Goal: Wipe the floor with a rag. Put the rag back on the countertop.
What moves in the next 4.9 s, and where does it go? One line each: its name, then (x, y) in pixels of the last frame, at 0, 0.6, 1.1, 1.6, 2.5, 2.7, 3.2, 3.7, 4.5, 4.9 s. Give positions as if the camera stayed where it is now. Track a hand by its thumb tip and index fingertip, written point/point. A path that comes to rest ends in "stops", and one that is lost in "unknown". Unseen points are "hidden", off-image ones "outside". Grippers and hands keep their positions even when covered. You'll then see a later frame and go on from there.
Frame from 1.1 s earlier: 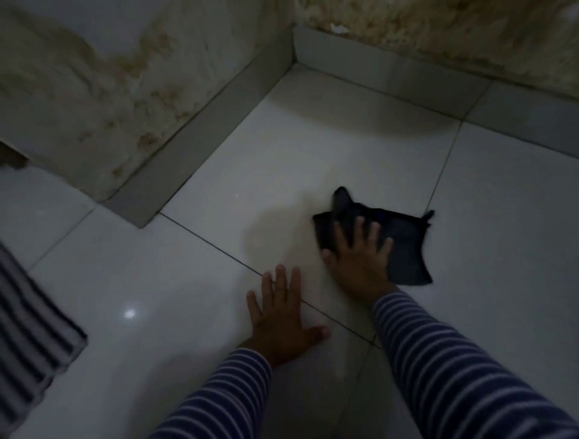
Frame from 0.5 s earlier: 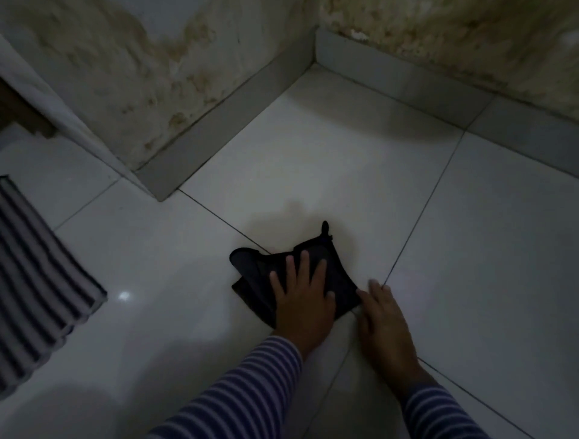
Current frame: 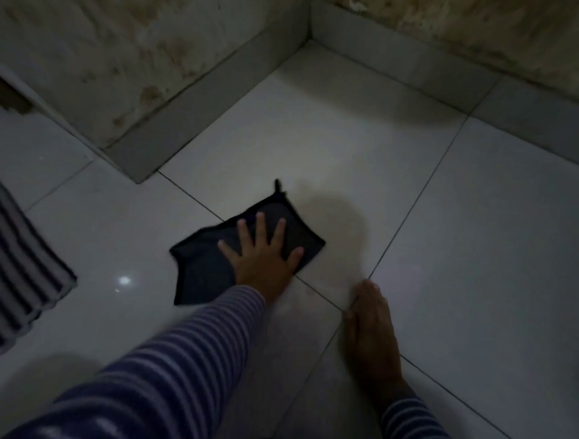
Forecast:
dark rag: (242, 253) (267, 276) (303, 320) (352, 281) (365, 332) (406, 346) (364, 330) (547, 253) hidden hidden
left hand: (299, 247)/(278, 218) (323, 276)/(300, 244) (345, 375)/(341, 326) (318, 285)/(322, 248) (333, 292)/(325, 272) (343, 338)/(325, 319) (347, 288)/(364, 301) (564, 144)/outside unknown
right hand: (349, 311)/(358, 284) (382, 301)/(383, 283) (380, 321)/(374, 303) (337, 285)/(343, 254) (324, 351)/(327, 314) (386, 346)/(401, 319) (379, 312)/(365, 296) outside unknown

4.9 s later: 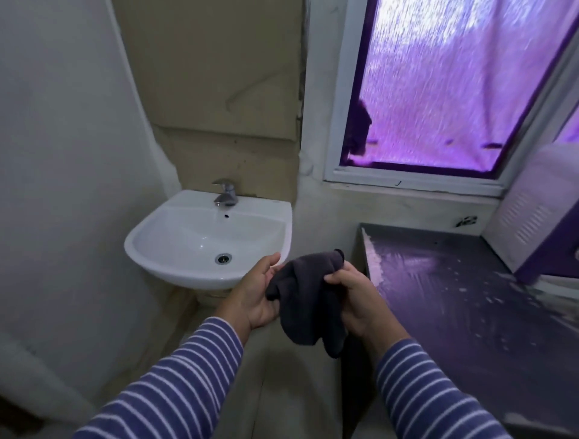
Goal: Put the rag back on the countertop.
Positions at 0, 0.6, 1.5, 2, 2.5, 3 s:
dark rag: (308, 297) (380, 280) (452, 262) (461, 242) (444, 283) (460, 278)
left hand: (285, 254)/(308, 265) (349, 278)/(346, 268) (421, 246)/(426, 231) (432, 239)/(441, 236) (434, 292)/(422, 291) (453, 276)/(442, 266)
right hand: (322, 281)/(316, 266) (388, 258)/(388, 247) (488, 261)/(476, 239) (492, 240)/(481, 238) (464, 300)/(459, 296) (478, 275)/(471, 273)

